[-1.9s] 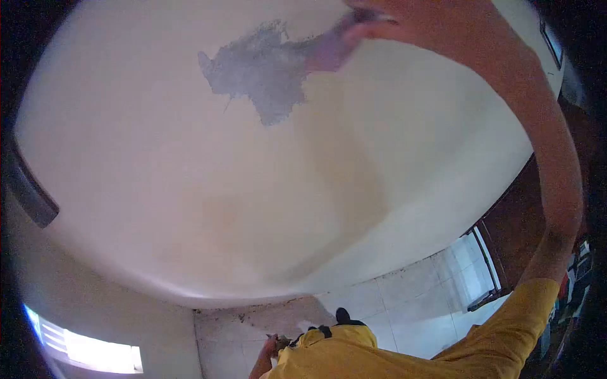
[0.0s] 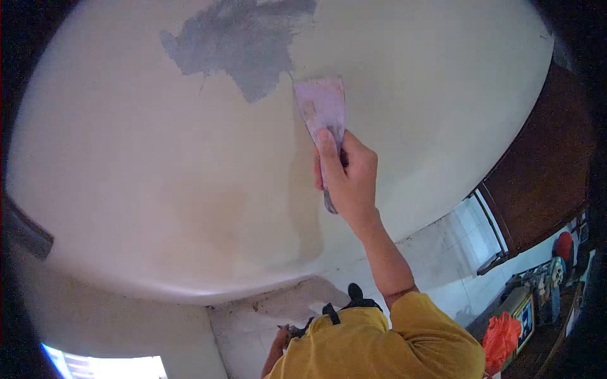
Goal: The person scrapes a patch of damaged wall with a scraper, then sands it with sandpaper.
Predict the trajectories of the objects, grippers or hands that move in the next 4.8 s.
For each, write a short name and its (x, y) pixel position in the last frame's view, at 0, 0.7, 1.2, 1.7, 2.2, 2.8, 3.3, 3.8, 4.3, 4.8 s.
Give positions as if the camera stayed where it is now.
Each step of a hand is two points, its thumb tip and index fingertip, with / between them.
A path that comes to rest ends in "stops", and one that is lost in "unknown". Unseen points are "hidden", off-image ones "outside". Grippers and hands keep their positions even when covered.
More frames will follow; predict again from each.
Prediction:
pinkish metal scraper with dark handle: (325, 133) (363, 71) (359, 69) (353, 73) (331, 75) (359, 56) (359, 52) (395, 33) (380, 24) outside
right hand: (324, 134)/(320, 153) (369, 83)/(392, 82) (370, 86)/(392, 81) (363, 86)/(383, 83) (337, 86)/(358, 79) (367, 67)/(385, 59) (367, 60)/(384, 47) (409, 39)/(425, 34) (384, 29)/(387, 19) (349, 6)/outside

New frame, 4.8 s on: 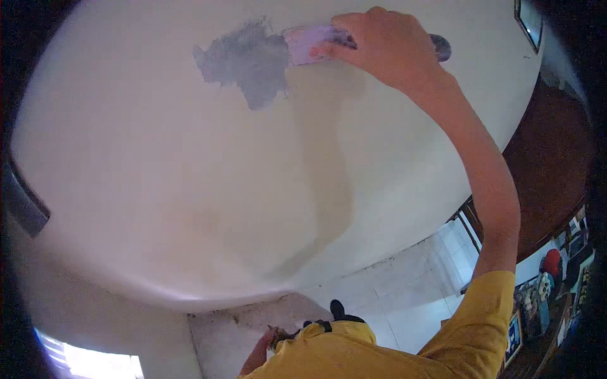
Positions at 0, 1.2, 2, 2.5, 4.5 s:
pinkish metal scraper with dark handle: (340, 41) (360, 41) (359, 46) (357, 47) (351, 47)
right hand: (323, 52)/(356, 34) (344, 48)/(376, 40) (345, 50)/(373, 41) (340, 53)/(372, 46) (333, 55)/(364, 45)

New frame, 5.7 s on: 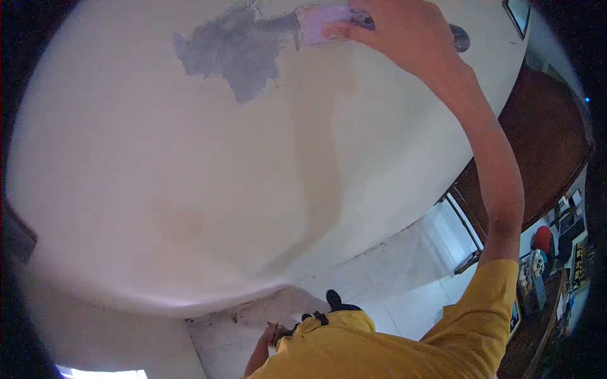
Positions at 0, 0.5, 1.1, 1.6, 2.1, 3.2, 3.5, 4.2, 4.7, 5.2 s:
pinkish metal scraper with dark handle: (353, 21) (356, 24) (360, 12) (356, 23) (353, 40) (339, 75) (353, 56) (346, 54) (349, 48) (364, 31)
folded sandpaper bunched with a small scraper: (282, 333) (280, 337) (278, 338) (281, 338) (280, 345) (277, 343) (277, 345) (279, 343) stops
left hand: (277, 322)/(283, 328) (276, 324)/(282, 330) (275, 325)/(280, 331) (277, 327)/(282, 333) (276, 333)/(281, 338) (272, 333)/(277, 337) (272, 333)/(277, 337) (275, 330)/(279, 334) (276, 332)/(281, 335) (279, 334)/(283, 337)
right hand: (339, 28)/(375, 20) (336, 35)/(368, 20) (342, 22)/(375, 12) (335, 34)/(365, 22) (322, 57)/(361, 53) (322, 74)/(354, 75) (329, 63)/(360, 66) (323, 58)/(358, 61) (326, 56)/(359, 59) (334, 46)/(363, 47)

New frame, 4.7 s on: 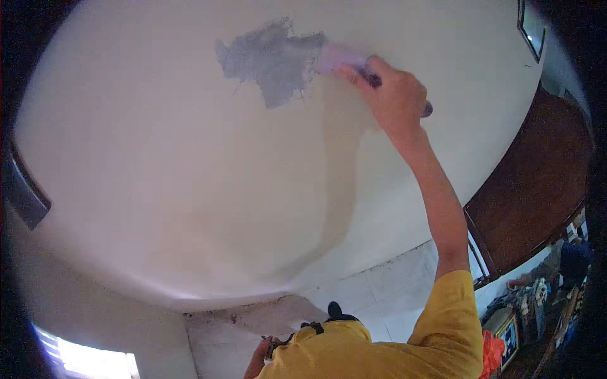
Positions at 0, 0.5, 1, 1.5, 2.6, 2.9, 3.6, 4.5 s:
pinkish metal scraper with dark handle: (360, 69) (375, 54) (344, 68) (346, 81) (356, 85) (310, 239) (310, 297) (362, 247)
folded sandpaper bunched with a small scraper: (273, 346) (277, 346) (276, 345) (275, 346) (273, 344) (271, 338) (292, 326) (313, 339)
left hand: (272, 333)/(276, 337) (275, 336)/(278, 339) (274, 336)/(278, 339) (274, 337)/(277, 340) (275, 340)/(272, 336) (270, 328)/(270, 329) (284, 309)/(295, 313) (300, 326)/(313, 327)
right hand: (339, 75)/(370, 79) (347, 66)/(375, 68) (322, 81)/(354, 78) (326, 88)/(359, 85) (336, 91)/(364, 97) (303, 244)/(312, 244) (300, 296)/(296, 292) (371, 253)/(369, 253)

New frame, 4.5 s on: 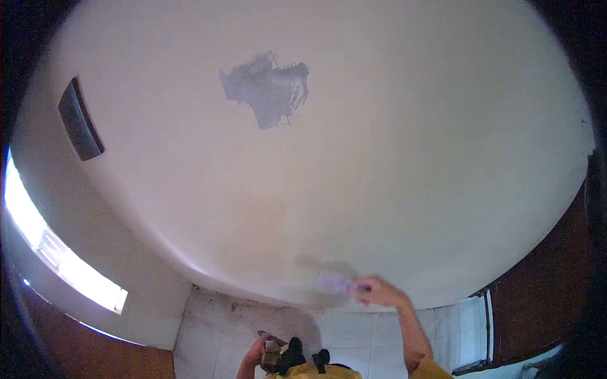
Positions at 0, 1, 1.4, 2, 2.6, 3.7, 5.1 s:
pinkish metal scraper with dark handle: (346, 285) (344, 80) (342, 94) (349, 96) (351, 95) (351, 91) (343, 84)
folded sandpaper bunched with a small scraper: (271, 352) (252, 323) (256, 322) stops
left hand: (266, 334)/(278, 341) (247, 303)/(260, 313) (250, 302)/(263, 313) (251, 302)/(264, 312) (250, 302)/(263, 313) (253, 300)/(265, 312) (255, 300)/(266, 312)
right hand: (351, 295)/(352, 295) (348, 93)/(372, 87) (342, 103)/(369, 99) (350, 106)/(375, 106) (351, 105)/(378, 115) (350, 103)/(378, 112) (326, 94)/(353, 83)

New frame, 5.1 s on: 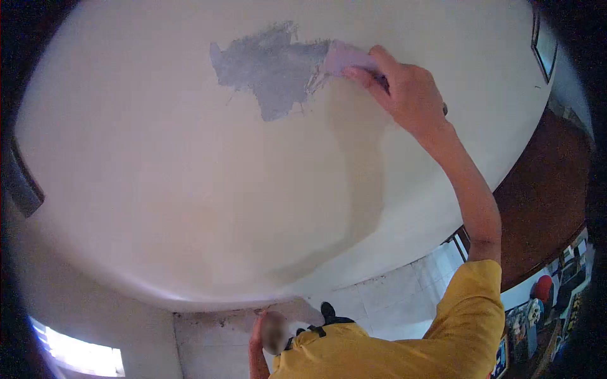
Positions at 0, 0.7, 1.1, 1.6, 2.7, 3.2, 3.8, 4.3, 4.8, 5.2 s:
pinkish metal scraper with dark handle: (368, 67) (372, 64) (361, 78) (357, 80) (359, 88) (362, 85) (354, 93) (359, 89) (348, 98) (350, 89)
folded sandpaper bunched with a small scraper: (273, 331) (272, 333) (273, 332) (271, 334) (271, 333) (270, 333) (271, 336) (274, 342) (282, 344) (305, 356)
left hand: (263, 311)/(279, 319) (263, 312)/(278, 318) (263, 312)/(277, 318) (264, 312)/(277, 319) (263, 311)/(278, 319) (262, 312)/(276, 319) (265, 315)/(278, 321) (265, 323)/(278, 328) (273, 323)/(288, 329) (296, 335)/(311, 341)
right hand: (350, 77)/(376, 66) (355, 76)/(378, 67) (345, 85)/(368, 78) (342, 90)/(366, 87) (348, 92)/(370, 91) (347, 93)/(369, 92) (345, 95)/(366, 93) (345, 97)/(367, 97) (345, 94)/(364, 92) (347, 88)/(365, 77)

